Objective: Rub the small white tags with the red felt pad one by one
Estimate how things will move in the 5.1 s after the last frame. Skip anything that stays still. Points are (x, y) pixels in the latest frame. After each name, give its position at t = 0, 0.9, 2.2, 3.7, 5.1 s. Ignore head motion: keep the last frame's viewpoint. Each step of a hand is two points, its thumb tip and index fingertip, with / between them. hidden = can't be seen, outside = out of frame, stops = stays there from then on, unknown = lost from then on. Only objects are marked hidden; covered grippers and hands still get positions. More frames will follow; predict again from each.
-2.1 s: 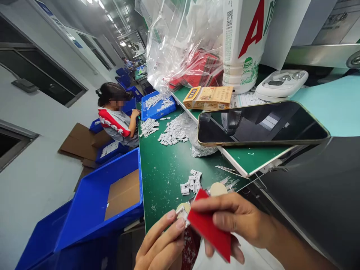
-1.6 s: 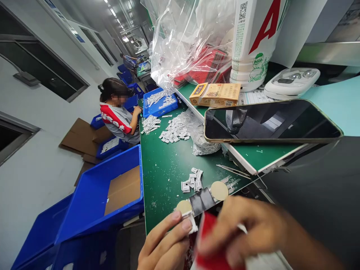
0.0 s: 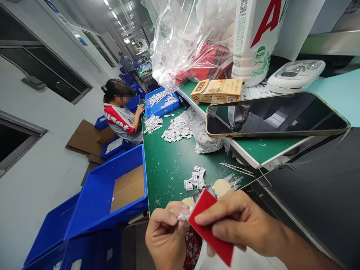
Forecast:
red felt pad: (213, 227) (216, 228) (222, 239) (241, 180) (208, 199)
small white tag: (183, 218) hidden (192, 211) (175, 126) hidden
right hand: (209, 213)/(192, 201) (212, 211)/(197, 206) (220, 236)/(191, 220) (239, 177)/(232, 172) (210, 193)/(198, 188)

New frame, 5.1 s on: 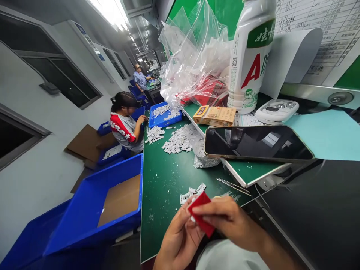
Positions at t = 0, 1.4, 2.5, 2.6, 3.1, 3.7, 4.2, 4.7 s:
red felt pad: (202, 214) (214, 192) (205, 218) (212, 202) (211, 207) (209, 225) (211, 196) (213, 204)
small white tag: (192, 204) (180, 214) (192, 233) (191, 230) (182, 232) (190, 229) (181, 234) (192, 218)
left hand: (192, 202)/(193, 196) (184, 214)/(172, 207) (194, 235)/(182, 243) (193, 235)/(184, 244) (183, 231)/(172, 236) (193, 228)/(183, 227) (186, 223)/(175, 227) (187, 217)/(185, 213)
right hand: (206, 208)/(194, 202) (214, 185)/(205, 178) (199, 214)/(190, 204) (203, 200)/(197, 194) (205, 200)/(197, 196) (202, 218)/(190, 211) (203, 192)/(197, 185) (213, 198)/(205, 196)

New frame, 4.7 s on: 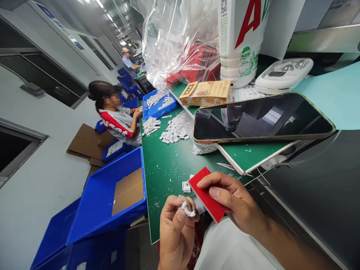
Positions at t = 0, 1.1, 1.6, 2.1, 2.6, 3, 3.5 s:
red felt pad: (209, 194) (198, 189) (209, 202) outside (208, 212) (208, 187) (205, 260)
small white tag: (188, 210) (195, 220) (182, 213) (183, 215) (192, 226) (167, 209) (180, 210)
left hand: (183, 209)/(181, 205) (188, 216)/(188, 211) (188, 230)/(185, 236) (185, 236)/(169, 240) (192, 258)/(182, 259) (163, 211)/(165, 198) (177, 205)/(180, 197)
right hand: (209, 188)/(200, 187) (187, 200)/(182, 181) (208, 191)/(194, 185) outside (196, 205)/(185, 189) (203, 182)/(193, 175) (198, 257)/(175, 261)

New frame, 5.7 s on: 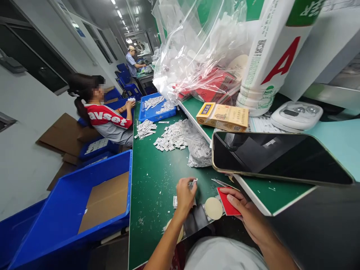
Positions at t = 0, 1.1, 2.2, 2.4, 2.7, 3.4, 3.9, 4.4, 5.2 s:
red felt pad: (231, 202) (216, 200) (206, 242) outside (196, 225) outside (212, 236) (206, 256) (203, 204)
small white tag: (192, 183) (181, 221) (168, 222) (177, 232) (177, 229) (175, 234) (179, 235) (185, 253) (175, 264)
left hand: (198, 180)/(195, 177) (184, 220)/(168, 222) (169, 226)/(167, 209) (175, 231)/(179, 223) (176, 231)/(179, 224) (176, 235)/(176, 225) (180, 237)/(170, 228) (188, 253)/(173, 264) (181, 259)/outside
right hand: (228, 193)/(222, 189) (217, 199)/(206, 182) (209, 249)/(191, 244) outside (200, 238)/(184, 229) outside (212, 236)/(197, 223) (207, 263)/(189, 247) (194, 214)/(186, 198)

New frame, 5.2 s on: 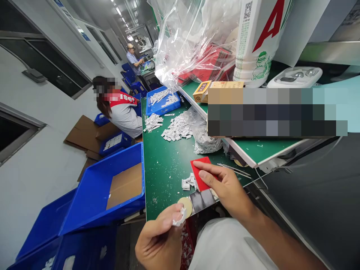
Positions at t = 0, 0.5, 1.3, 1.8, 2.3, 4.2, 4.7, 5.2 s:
red felt pad: (204, 174) (204, 187) (207, 168) (204, 177) (205, 172) (220, 224) (213, 213) (207, 203)
small white tag: (180, 218) (184, 216) (186, 205) (187, 203) (195, 210) (192, 203) (191, 209) (194, 217)
left hand: (185, 214)/(173, 223) (186, 220)/(173, 228) (184, 213)/(177, 219) (181, 201)/(180, 198) (190, 205)/(190, 205) (193, 218)/(193, 215) (193, 225)/(188, 221) (187, 241)/(186, 240)
right hand: (196, 180)/(189, 171) (207, 184)/(197, 183) (199, 184)/(193, 171) (205, 180)/(193, 174) (196, 178)/(189, 164) (232, 236)/(221, 263) unknown

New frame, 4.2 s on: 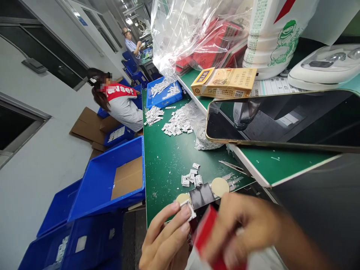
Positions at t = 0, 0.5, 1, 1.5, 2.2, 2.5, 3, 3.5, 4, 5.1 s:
red felt pad: (217, 241) (209, 226) (203, 214) (230, 194) (230, 188) (230, 189) (202, 216) (211, 186) (198, 196) (213, 178)
small white tag: (188, 210) (186, 215) (190, 225) (184, 109) hidden hidden hidden hidden hidden hidden
small white tag: hidden hidden hidden hidden (198, 164) (194, 163) (192, 192) (181, 187) (187, 201) (158, 211)
left hand: (189, 226)/(188, 226) (189, 233)/(183, 229) (180, 255)/(179, 249) (183, 114)/(179, 109) (201, 162)/(199, 158) (196, 162)/(196, 160) (189, 192)/(193, 189) (183, 191)/(164, 173) (190, 203)/(165, 192) (161, 208)/(142, 201)

